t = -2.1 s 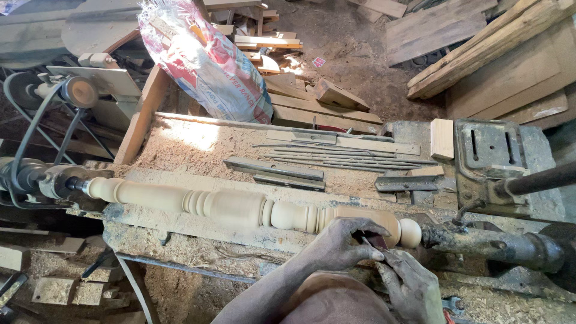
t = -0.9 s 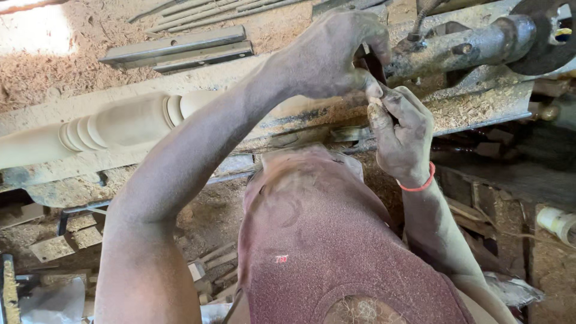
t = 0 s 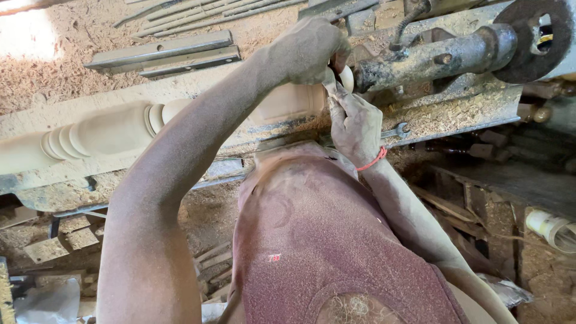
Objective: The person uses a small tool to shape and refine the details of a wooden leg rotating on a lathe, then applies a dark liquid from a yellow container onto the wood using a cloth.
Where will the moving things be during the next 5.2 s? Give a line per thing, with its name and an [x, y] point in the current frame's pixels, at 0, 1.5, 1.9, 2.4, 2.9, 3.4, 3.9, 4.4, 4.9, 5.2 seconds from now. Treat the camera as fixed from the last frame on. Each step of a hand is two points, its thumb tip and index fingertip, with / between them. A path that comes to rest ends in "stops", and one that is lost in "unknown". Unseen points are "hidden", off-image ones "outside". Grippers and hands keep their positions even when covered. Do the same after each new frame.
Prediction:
folded maroon sandpaper: [337, 70] [353, 62] [368, 71] [341, 81] [337, 89] stops
left hand: [328, 77]/[334, 68] [344, 69]/[351, 51] [351, 64]/[374, 35] [328, 66]/[331, 60] [322, 70]/[324, 65] [324, 72]/[326, 60] stops
right hand: [334, 100]/[333, 86] [351, 95]/[350, 72] [365, 93]/[393, 72] [339, 94]/[340, 86] [333, 100]/[338, 88] [334, 100]/[335, 86] [330, 96]/[333, 86] [330, 98]/[335, 89] [331, 97]/[337, 89] [331, 96]/[336, 84]

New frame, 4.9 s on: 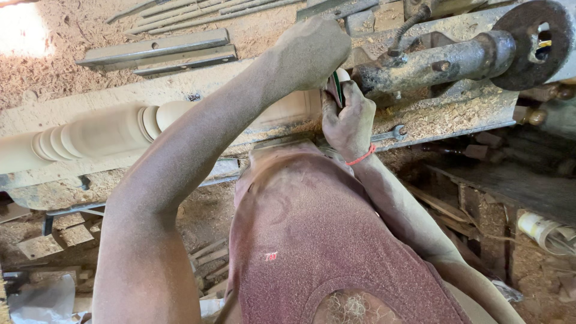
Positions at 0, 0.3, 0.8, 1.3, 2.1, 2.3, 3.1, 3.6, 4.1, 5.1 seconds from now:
folded maroon sandpaper: [335, 89] [334, 88] [334, 86] [335, 83] [341, 74] [339, 77] [342, 74] [331, 85] [326, 84] [323, 97]
left hand: [323, 72]/[324, 62] [325, 74]/[325, 61] [324, 74]/[323, 60] [324, 72]/[323, 59] [326, 59]/[328, 52] [326, 64]/[326, 54] [323, 63]/[327, 55] [315, 71]/[322, 66] [310, 70]/[318, 70] [308, 82]/[316, 78]
right hand: [329, 97]/[336, 89] [329, 96]/[335, 84] [329, 94]/[333, 77] [331, 92]/[332, 73] [335, 81]/[337, 77] [331, 82]/[334, 72] [340, 87]/[339, 78] [332, 97]/[337, 97] [329, 101]/[327, 89] [319, 108]/[321, 100]

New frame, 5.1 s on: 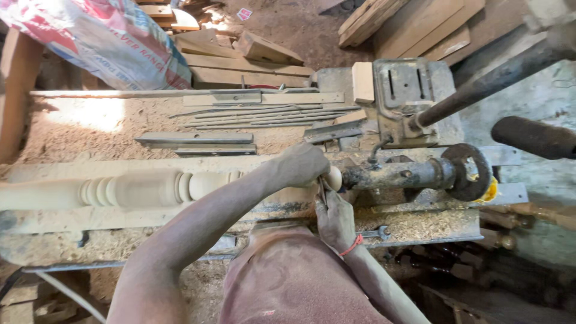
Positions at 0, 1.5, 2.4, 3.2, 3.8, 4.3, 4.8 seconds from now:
folded maroon sandpaper: [322, 189] [323, 190] [337, 188] [325, 189] stops
left hand: [312, 176]/[318, 174] [316, 177]/[317, 177] [326, 176]/[327, 175] [314, 181]/[315, 180] stops
right hand: [317, 197]/[320, 191] [320, 200]/[325, 178] [332, 201]/[339, 197] [322, 202]/[329, 178] [321, 200]/[327, 178] [322, 201]/[325, 184] [323, 199]/[324, 184]

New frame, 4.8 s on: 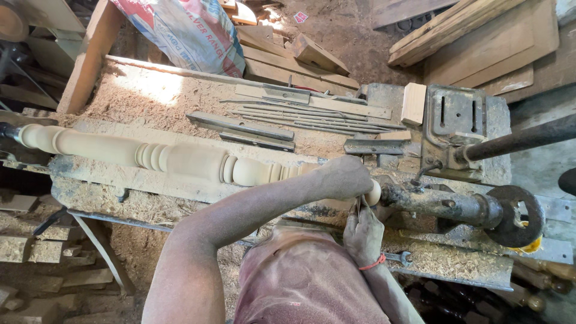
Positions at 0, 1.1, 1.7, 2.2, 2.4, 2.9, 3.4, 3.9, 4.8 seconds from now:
folded maroon sandpaper: [358, 205] [358, 203] [359, 201] [358, 202] [360, 203] [358, 202] [357, 200] [356, 197] [373, 197]
left hand: [353, 191]/[353, 191] [352, 189]/[351, 189] [349, 189]/[350, 189] [348, 190]/[348, 189] [349, 191]/[349, 189] [348, 191]/[348, 189] [347, 188]/[347, 186] [346, 184]/[345, 183] [358, 187]/[377, 177]
right hand: [353, 210]/[357, 196] [353, 213]/[359, 197] [353, 213]/[361, 192] [352, 213]/[361, 191] [353, 213]/[362, 190] [353, 209]/[361, 191] [351, 209]/[359, 189] [349, 210]/[362, 184] [371, 201]/[375, 187]

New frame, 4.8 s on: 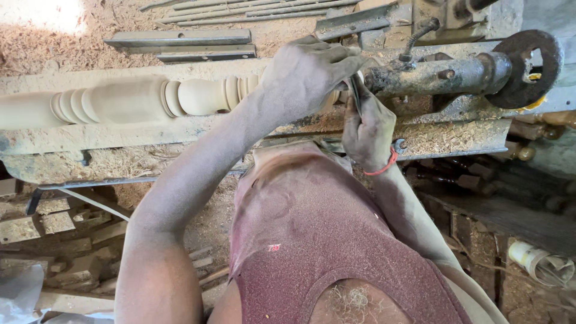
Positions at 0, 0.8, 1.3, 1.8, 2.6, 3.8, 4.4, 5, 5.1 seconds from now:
folded maroon sandpaper: [355, 92] [345, 117] [319, 134] [293, 135] [234, 126] [240, 130] [251, 109] [256, 102] [257, 99]
left hand: [334, 85]/[355, 63] [301, 131]/[301, 106] [308, 134]/[299, 122] [293, 133]/[279, 126] [218, 123]/[217, 91] [234, 135]/[238, 109] [241, 111]/[248, 96] [245, 104]/[252, 90] [245, 105]/[252, 89]
right hand: [353, 98]/[354, 78] [347, 129]/[342, 107] [323, 144]/[313, 125] [304, 148]/[296, 135] [248, 144]/[243, 129] [246, 146]/[249, 119] [253, 126]/[258, 105] [258, 122]/[262, 109] [258, 123]/[263, 112]

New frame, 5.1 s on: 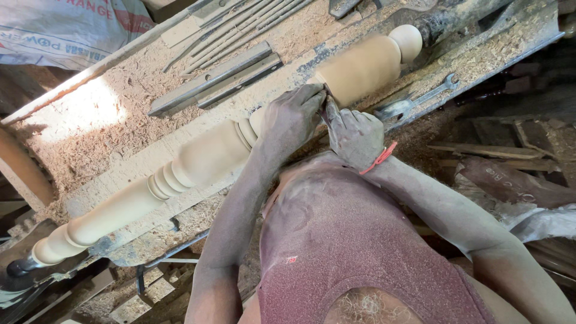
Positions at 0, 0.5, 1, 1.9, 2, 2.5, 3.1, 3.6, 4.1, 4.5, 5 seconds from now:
left hand: [320, 113]/[324, 96] [320, 113]/[324, 95] [325, 117]/[326, 92] [317, 107]/[321, 92] [318, 107]/[320, 94] [318, 105]/[319, 94] stops
right hand: [333, 123]/[334, 112] [330, 127]/[331, 111] [328, 126]/[329, 109] [330, 125]/[329, 107] [330, 124]/[330, 105] [333, 124]/[332, 107] [333, 123]/[332, 105] [335, 124]/[333, 105] [334, 123]/[331, 101] stops

